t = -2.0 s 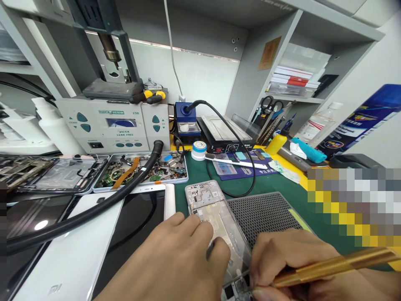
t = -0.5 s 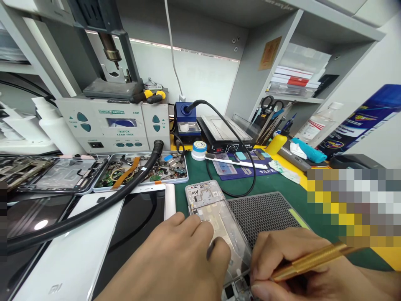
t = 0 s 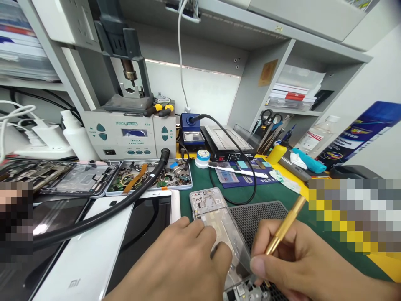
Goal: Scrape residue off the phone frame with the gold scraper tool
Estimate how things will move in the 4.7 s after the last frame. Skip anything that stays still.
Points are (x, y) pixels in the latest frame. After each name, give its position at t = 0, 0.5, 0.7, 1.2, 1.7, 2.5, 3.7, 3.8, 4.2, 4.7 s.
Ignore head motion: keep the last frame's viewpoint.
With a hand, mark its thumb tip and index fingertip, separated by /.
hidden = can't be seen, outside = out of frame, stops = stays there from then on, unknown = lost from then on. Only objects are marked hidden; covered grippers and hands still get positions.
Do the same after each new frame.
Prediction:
gold scraper tool: (282, 232) (279, 232) (282, 231) (280, 232) (286, 252) (284, 245) (270, 230) stops
right hand: (242, 275)/(262, 268) (245, 274)/(261, 266) (248, 271)/(259, 265) (251, 273)/(253, 267) (243, 276)/(266, 281) (239, 282)/(263, 279) (233, 270)/(257, 270) (233, 268)/(258, 271) (237, 270)/(261, 274) (238, 274)/(257, 276)

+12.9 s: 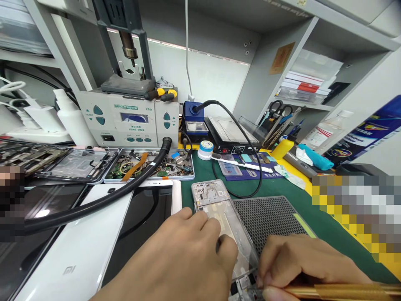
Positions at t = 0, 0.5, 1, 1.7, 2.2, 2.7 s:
gold scraper tool: hidden hidden (331, 273) (296, 231) (296, 230) (297, 221)
left hand: (219, 260)/(216, 265) (216, 261)/(215, 268) (221, 261)/(217, 265) (217, 256)/(217, 265) (214, 251)/(214, 260) (217, 250)/(213, 252)

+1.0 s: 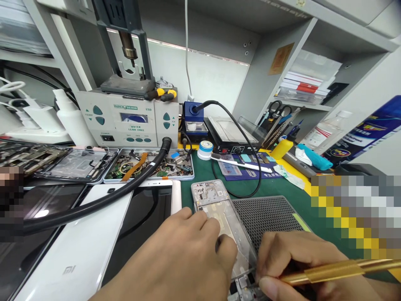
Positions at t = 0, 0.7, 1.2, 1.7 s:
gold scraper tool: (329, 272) (295, 230) (295, 230) (295, 221)
left hand: (220, 260)/(217, 265) (217, 255)/(217, 264) (214, 251)/(214, 259) (216, 250)/(212, 251)
right hand: (257, 282)/(274, 294) (260, 262)/(250, 244) (256, 264)/(267, 253) (261, 256)/(260, 244)

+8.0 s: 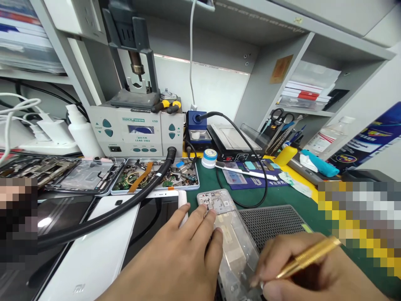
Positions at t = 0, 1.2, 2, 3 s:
gold scraper tool: (302, 261) (288, 251) (287, 214) (288, 221)
left hand: (224, 252)/(222, 230) (222, 253)/(222, 234) (229, 264)/(237, 222) (212, 258)/(221, 234)
right hand: (254, 294)/(257, 291) (257, 275)/(259, 282) (256, 212)/(271, 234) (259, 227)/(270, 244)

